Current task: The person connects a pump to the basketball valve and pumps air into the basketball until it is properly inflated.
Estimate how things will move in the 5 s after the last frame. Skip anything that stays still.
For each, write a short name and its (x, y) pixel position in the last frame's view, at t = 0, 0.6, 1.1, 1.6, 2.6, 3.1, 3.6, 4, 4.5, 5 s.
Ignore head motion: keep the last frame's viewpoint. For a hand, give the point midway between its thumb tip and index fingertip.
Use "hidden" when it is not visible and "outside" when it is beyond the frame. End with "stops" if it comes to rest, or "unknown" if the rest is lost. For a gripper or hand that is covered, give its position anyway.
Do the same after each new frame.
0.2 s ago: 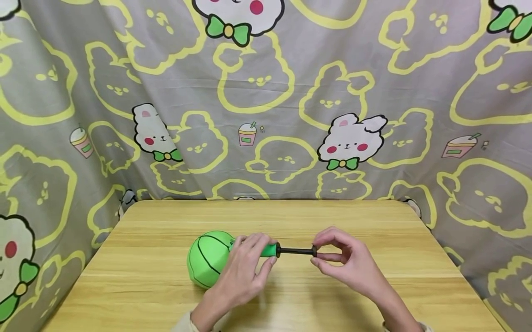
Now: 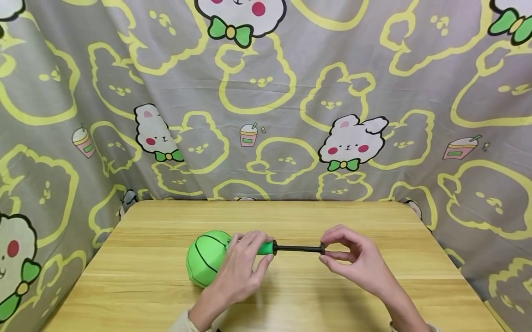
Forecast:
left hand: (275, 251) (273, 251) (274, 253) (279, 258) (281, 259) (278, 256) (275, 253) (275, 253) (276, 254) (278, 258)
right hand: (323, 255) (331, 256) (325, 257) (308, 260) (301, 260) (316, 257) (327, 255) (334, 256) (331, 256) (312, 260)

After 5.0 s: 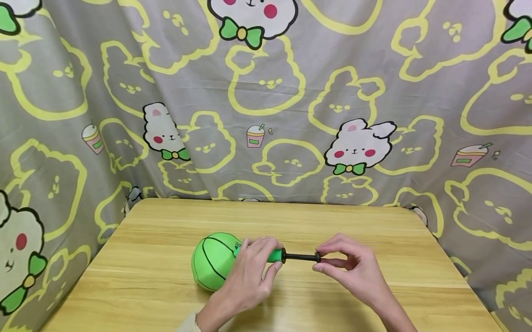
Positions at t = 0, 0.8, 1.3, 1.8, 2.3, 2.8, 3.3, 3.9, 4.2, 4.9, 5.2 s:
right hand: (319, 263) (303, 266) (307, 265) (321, 262) (338, 258) (339, 259) (325, 261) (306, 267) (302, 269) (317, 266) (327, 264)

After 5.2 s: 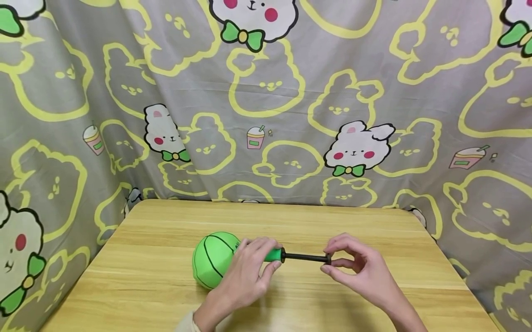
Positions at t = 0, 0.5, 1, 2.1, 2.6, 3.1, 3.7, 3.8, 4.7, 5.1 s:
left hand: (283, 259) (281, 256) (280, 257) (291, 266) (288, 260) (280, 253) (278, 253) (277, 253) (284, 259) (289, 264)
right hand: (327, 265) (338, 262) (329, 260) (301, 267) (314, 264) (332, 260) (334, 258) (333, 259) (311, 261) (303, 264)

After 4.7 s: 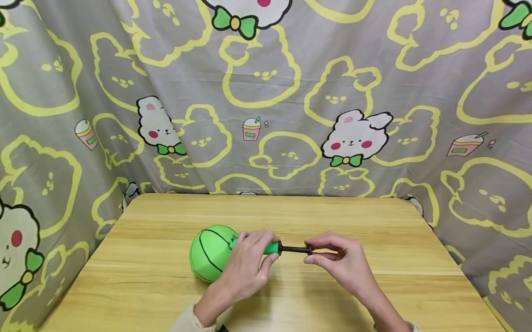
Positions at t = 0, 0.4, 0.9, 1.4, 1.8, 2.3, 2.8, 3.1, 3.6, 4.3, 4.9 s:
right hand: (308, 253) (299, 256) (298, 261) (312, 263) (331, 261) (338, 255) (321, 249) (308, 248) (295, 249) (309, 249) (340, 252)

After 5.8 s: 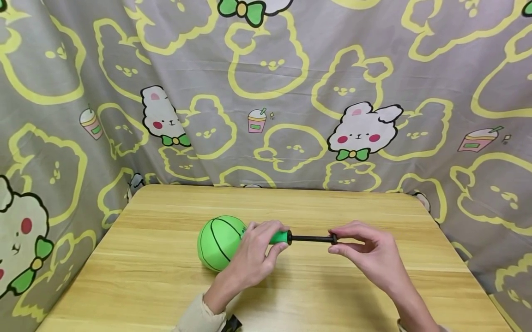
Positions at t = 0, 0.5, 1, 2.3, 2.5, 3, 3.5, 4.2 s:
right hand: (334, 243) (312, 246) (305, 247) (346, 241) (347, 243) (338, 239) (319, 241) (305, 245)

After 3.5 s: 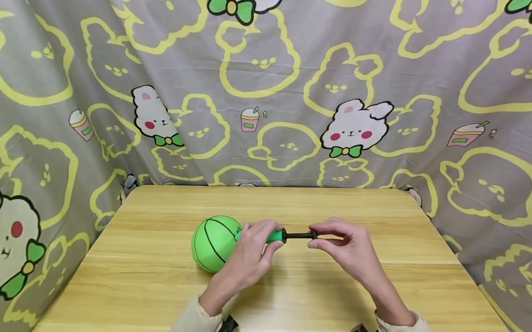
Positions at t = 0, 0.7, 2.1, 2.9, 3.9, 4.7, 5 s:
right hand: (312, 238) (298, 242) (339, 238) (313, 237) (296, 237) (307, 239) (320, 239)

